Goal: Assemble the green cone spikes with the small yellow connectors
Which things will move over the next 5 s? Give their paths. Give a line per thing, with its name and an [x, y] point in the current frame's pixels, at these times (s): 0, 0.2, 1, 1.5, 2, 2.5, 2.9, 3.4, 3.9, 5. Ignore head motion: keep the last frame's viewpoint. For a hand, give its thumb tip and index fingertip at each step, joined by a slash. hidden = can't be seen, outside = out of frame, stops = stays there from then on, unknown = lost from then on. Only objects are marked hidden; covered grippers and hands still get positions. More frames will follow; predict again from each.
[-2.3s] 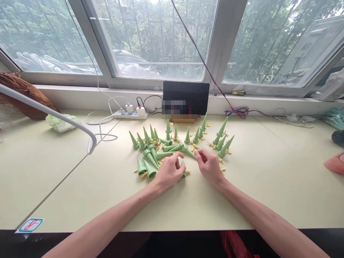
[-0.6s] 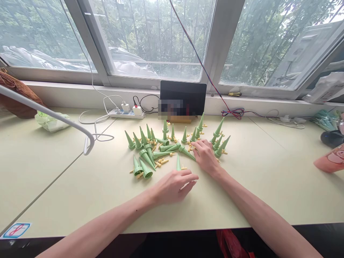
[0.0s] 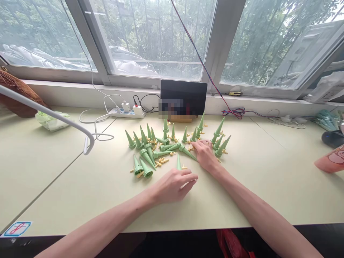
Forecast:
green cone spike: [179, 163] [179, 163] [179, 166] [180, 165] [178, 158] [175, 154] [176, 154] [177, 155] stops
left hand: [193, 180]/[195, 184] [189, 173]/[194, 176] [183, 161]/[182, 160] [185, 167]/[185, 164] [182, 159]/[184, 154] [177, 155]/[181, 152] [178, 155]/[183, 152] [184, 161]/[184, 152] stops
right hand: [196, 147]/[188, 145] [196, 148]/[189, 146] [191, 152]/[186, 151] [191, 150]/[187, 150] [192, 150]/[188, 149] [190, 153]/[186, 152] [188, 155]/[185, 154] [188, 155]/[185, 155] [187, 157]/[184, 154] [186, 157]/[184, 152]

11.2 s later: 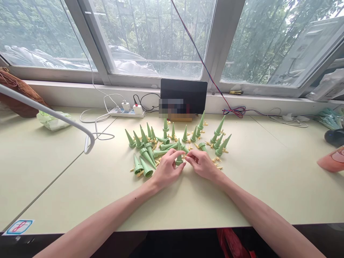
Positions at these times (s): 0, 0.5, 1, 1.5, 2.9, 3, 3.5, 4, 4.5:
green cone spike: [179, 156] [179, 155] [179, 156] [180, 156] [184, 159] [185, 160] [166, 140] [150, 121] [152, 126]
small yellow connector: [185, 157] [185, 157] [185, 156] [186, 158] [191, 160] [192, 160] [179, 144] [156, 118] [157, 123]
left hand: [185, 162]/[186, 154] [185, 163]/[187, 155] [185, 163]/[187, 155] [185, 163]/[187, 154] [190, 166]/[189, 157] [191, 168]/[190, 158] [175, 148]/[181, 144] [151, 119]/[153, 114] [153, 122]/[155, 118]
right hand: [186, 157]/[188, 162] [186, 157]/[190, 163] [186, 156]/[190, 164] [186, 156]/[191, 164] [191, 150]/[195, 161] stops

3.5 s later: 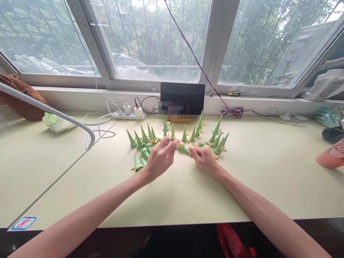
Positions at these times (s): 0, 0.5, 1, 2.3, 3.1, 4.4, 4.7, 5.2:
green cone spike: [166, 139] [150, 122] [152, 126] stops
small yellow connector: [178, 143] [155, 119] [157, 123] [158, 129] stops
green cone spike: [160, 152] [160, 152] [160, 152] [160, 152] [169, 150] [167, 136] [164, 136] [164, 138]
left hand: [174, 146]/[180, 143] [151, 119]/[153, 115] [153, 122]/[155, 119] [155, 127]/[158, 125] [166, 148]/[164, 153] [168, 141]/[166, 142] [167, 139]/[165, 140] [167, 136]/[164, 136]
right hand: [190, 148]/[193, 159] [190, 149]/[193, 160] [190, 149]/[193, 160] [189, 150]/[193, 161] [192, 149]/[194, 153] [181, 161]/[177, 163] [174, 168]/[170, 167] [174, 169]/[168, 166]

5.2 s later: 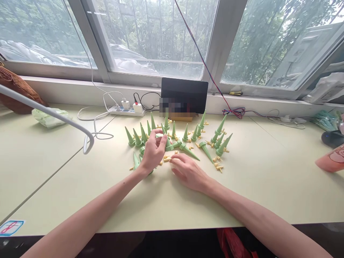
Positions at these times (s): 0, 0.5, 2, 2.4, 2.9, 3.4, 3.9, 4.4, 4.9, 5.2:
green cone spike: [166, 138] [171, 145] [179, 155] stops
small yellow connector: [167, 159] [169, 161] [183, 153] [186, 155] [190, 154] [190, 153] [186, 153] [184, 156] stops
left hand: [168, 135]/[165, 135] [172, 139]/[169, 138] [181, 150]/[180, 152] [182, 157]/[183, 157] [181, 158]/[182, 157] [181, 158]/[186, 150] [180, 155]/[181, 156] stops
right hand: [175, 169]/[168, 167] [174, 168]/[168, 168] [188, 154]/[183, 154] [188, 154]/[185, 156] [191, 149]/[190, 153] [189, 150]/[190, 154] [188, 154]/[187, 153] [185, 157]/[185, 159] stops

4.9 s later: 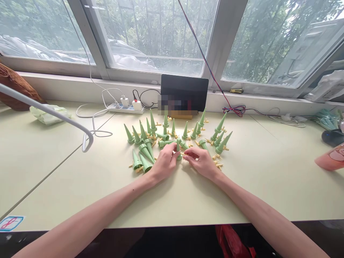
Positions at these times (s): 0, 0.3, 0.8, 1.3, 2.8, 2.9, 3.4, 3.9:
left hand: [178, 152]/[179, 154] [178, 152]/[180, 154] [180, 154]/[182, 155] [181, 154]/[183, 154] [179, 152]/[180, 155] [180, 153]/[178, 157] [181, 155]/[177, 159] [182, 157]/[178, 162]

